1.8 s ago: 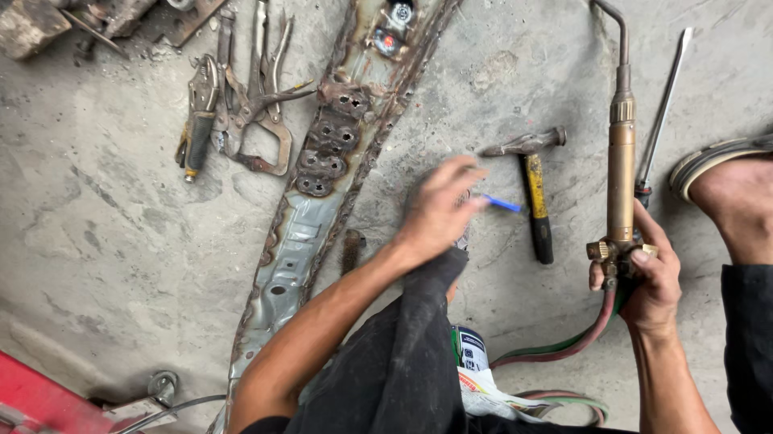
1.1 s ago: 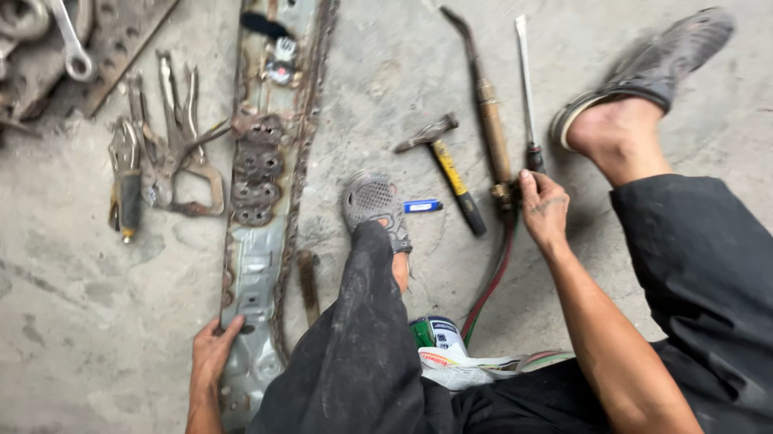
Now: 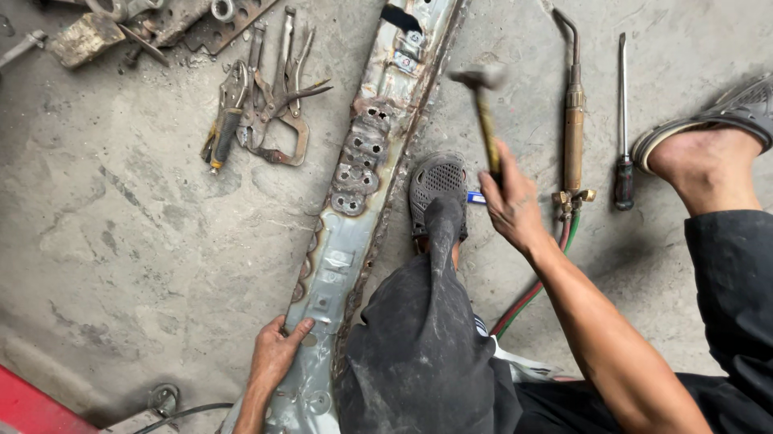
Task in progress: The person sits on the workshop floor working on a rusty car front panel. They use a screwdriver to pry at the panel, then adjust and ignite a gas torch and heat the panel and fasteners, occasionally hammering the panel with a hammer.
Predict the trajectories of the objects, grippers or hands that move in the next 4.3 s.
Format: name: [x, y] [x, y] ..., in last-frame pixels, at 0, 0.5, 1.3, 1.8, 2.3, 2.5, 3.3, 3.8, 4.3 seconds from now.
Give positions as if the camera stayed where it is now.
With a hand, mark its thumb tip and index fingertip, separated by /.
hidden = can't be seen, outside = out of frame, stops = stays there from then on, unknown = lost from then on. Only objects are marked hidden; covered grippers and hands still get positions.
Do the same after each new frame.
yellow-handled hammer: [487, 127] [456, 104] [454, 99] [464, 85] [465, 72] [476, 69] [457, 86] [495, 82] [489, 79]
left hand: [311, 322]/[304, 325] [312, 326]/[301, 328] [316, 327]/[308, 328] [314, 325]/[307, 326] [313, 328]/[305, 325] [313, 333]/[306, 330] [313, 335]/[306, 331] stops
right hand: [484, 176]/[497, 140] [463, 140]/[469, 97] [466, 144]/[473, 102] [467, 129]/[479, 84] [469, 119]/[480, 73] [478, 120]/[495, 74] [466, 128]/[476, 81] [483, 117]/[499, 72] [483, 121]/[504, 80]

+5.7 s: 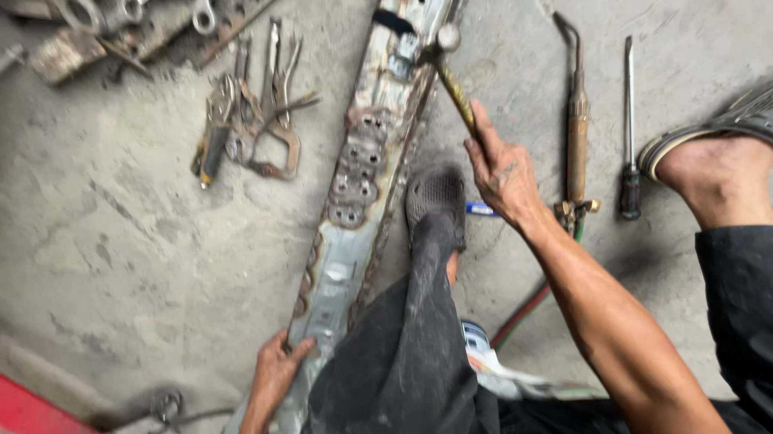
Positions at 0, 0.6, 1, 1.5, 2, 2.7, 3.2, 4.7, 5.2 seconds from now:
long rusty grey car panel: [351, 207] [351, 206] [353, 200] [339, 176] [401, 136] [440, 141] [469, 153] [471, 175] [469, 178]
yellow-handled hammer: [458, 100] [458, 96] [454, 97] [550, 206] [501, 217] stops
long black-handled screwdriver: [630, 129] [630, 129] [630, 129] [630, 129] [623, 129] [711, 127] outside outside outside
left hand: [314, 341]/[304, 337] [312, 344]/[306, 339] [312, 338]/[299, 332] [291, 332]/[268, 348] [300, 332]/[288, 350] [294, 329]/[292, 345] [318, 337]/[313, 350] [330, 345]/[328, 353] [340, 347]/[333, 353]
right hand: [469, 144]/[476, 99] [467, 145]/[477, 101] [460, 142]/[468, 99] [541, 221]/[553, 189] [597, 176]/[615, 154] [668, 187]/[688, 167] outside outside outside

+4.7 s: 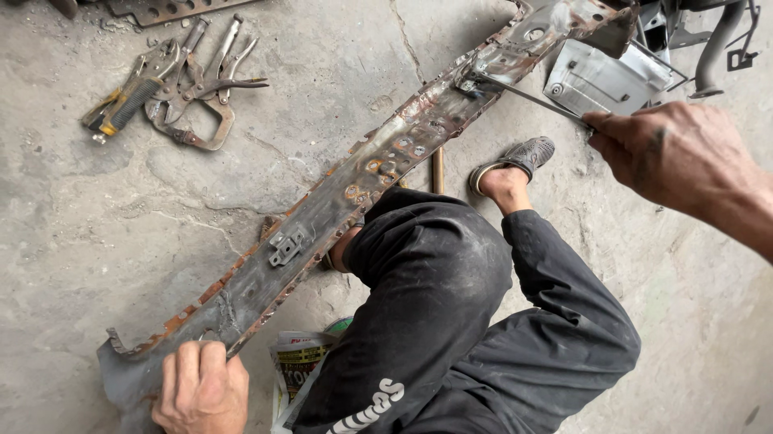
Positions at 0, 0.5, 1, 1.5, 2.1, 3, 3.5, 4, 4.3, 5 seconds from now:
long black-handled screwdriver: [562, 111] [555, 102] [547, 92] [545, 90] [547, 95] [563, 99] [556, 120] [547, 116] [556, 127] [555, 115]
left hand: [220, 355]/[219, 359] [236, 351]/[230, 354] [222, 347]/[218, 350] [216, 350]/[212, 354] [224, 347]/[216, 350] [240, 351]/[237, 326] [240, 350]/[239, 319] [238, 344]/[237, 312] [239, 341]/[239, 311] [243, 344]/[243, 316]
right hand: [597, 142]/[595, 122] [633, 123]/[622, 96] [603, 125]/[592, 97] [601, 131]/[590, 95] [590, 122]/[589, 112] [611, 109]/[611, 101] [615, 139]/[620, 141] [611, 147]/[584, 133] [602, 154]/[590, 133] [603, 134]/[592, 120]

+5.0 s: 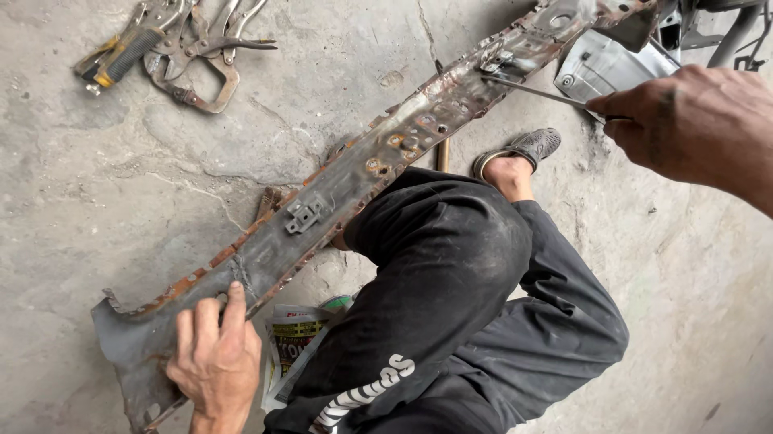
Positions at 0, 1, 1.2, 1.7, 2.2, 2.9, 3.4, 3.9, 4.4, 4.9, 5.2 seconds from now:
long black-handled screwdriver: [568, 101] [576, 102] [574, 99] [581, 96] [581, 98] [578, 95] [576, 92] [572, 95] [562, 95] [553, 91] [551, 87]
right hand: [614, 124]/[604, 110] [631, 126]/[618, 113] [627, 129]/[619, 113] [653, 126]/[629, 97] [654, 140]/[624, 102] [616, 121]/[608, 99] [620, 114]/[611, 95] [599, 125]/[592, 101] [608, 125]/[596, 103] [572, 114]/[567, 103] [567, 123]/[564, 103]

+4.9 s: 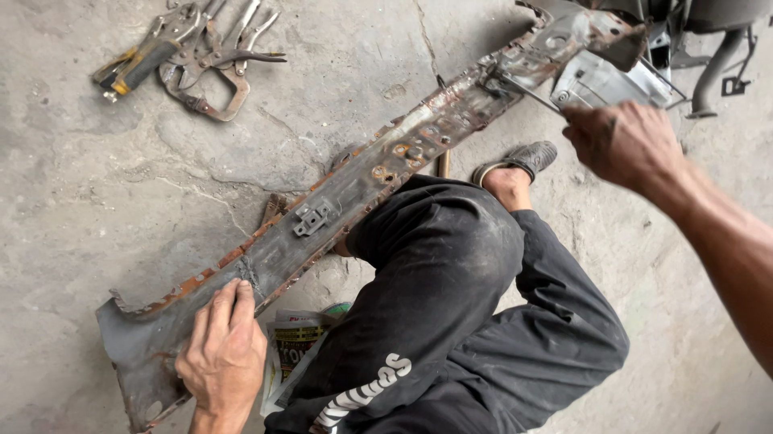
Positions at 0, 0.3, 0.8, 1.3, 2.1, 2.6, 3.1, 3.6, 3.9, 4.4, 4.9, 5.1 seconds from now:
long rusty grey car panel: [395, 152] [387, 150] [383, 150] [376, 153] [337, 141] [328, 162] [343, 163] [356, 164] [365, 158] [379, 160] [382, 158] [367, 148]
yellow-handled hammer: hidden hidden hidden hidden [395, 188] [395, 188] [387, 187] [514, 187] [517, 133] [537, 110] [552, 144] [511, 174]
long black-handled screwdriver: [550, 105] [547, 101] [598, 66] [605, 64] [452, 174] [435, 165] [440, 171] stops
left hand: [242, 310]/[244, 285] [232, 313]/[232, 283] [234, 311]/[234, 284] [229, 313]/[231, 285] [182, 309]/[183, 277] [169, 331]/[172, 299] [192, 324]/[198, 295] [200, 328]/[209, 290] [222, 319]/[230, 283] [236, 322]/[243, 284] [239, 323]/[243, 283] [227, 313]/[222, 275]
right hand: [568, 128]/[563, 117] [563, 136]/[560, 116] [579, 103]/[580, 107] [572, 99]/[573, 100] [422, 204]/[432, 183] [393, 204]/[395, 209] [383, 197]/[387, 195] [494, 201]/[484, 192] [517, 153]/[533, 125] [521, 134]/[540, 106] [525, 175]/[549, 147] [495, 199]/[510, 172]

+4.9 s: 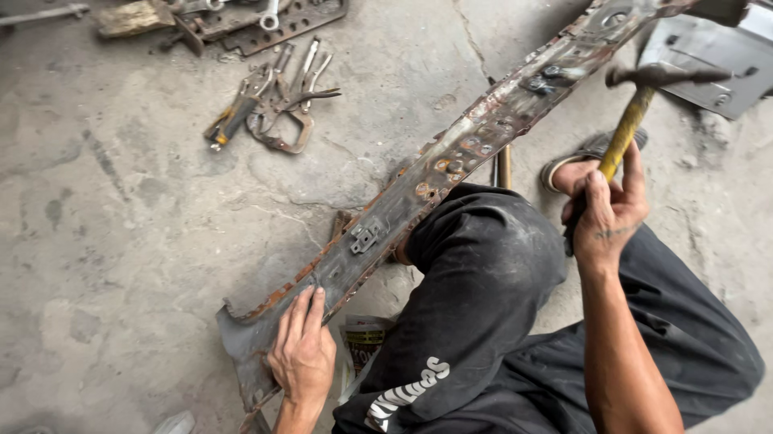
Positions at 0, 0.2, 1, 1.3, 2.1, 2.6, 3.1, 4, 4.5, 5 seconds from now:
long rusty grey car panel: [440, 166] [428, 159] [304, 102] [321, 134] [354, 98] [352, 106] [347, 119] [358, 93] stops
yellow-handled hammer: [622, 135] [578, 171] [507, 236] [502, 236] [464, 226] [470, 225] [482, 206] [480, 193] [480, 199] [453, 210]
locking pliers with grey and yellow grip: [239, 111] [239, 111] [239, 111] [239, 111] [239, 111] [239, 111] [239, 111] [232, 114] [228, 103] [235, 129]
left hand: [316, 323]/[317, 289] [307, 313]/[301, 281] [218, 204]/[209, 197] [243, 218]/[226, 223] [286, 152]/[252, 167] [279, 178]/[252, 171] [261, 207]/[246, 198] [244, 145]/[212, 126] [257, 130]/[251, 117] [439, 200]/[438, 199]
right hand: [594, 172]/[625, 136] [564, 198]/[583, 167] [501, 258]/[508, 236] [496, 260]/[503, 240] [467, 259]/[469, 234] [477, 259]/[477, 233] [496, 241]/[497, 224] [499, 215]/[495, 208] [498, 232]/[496, 214] [479, 235]/[493, 242]

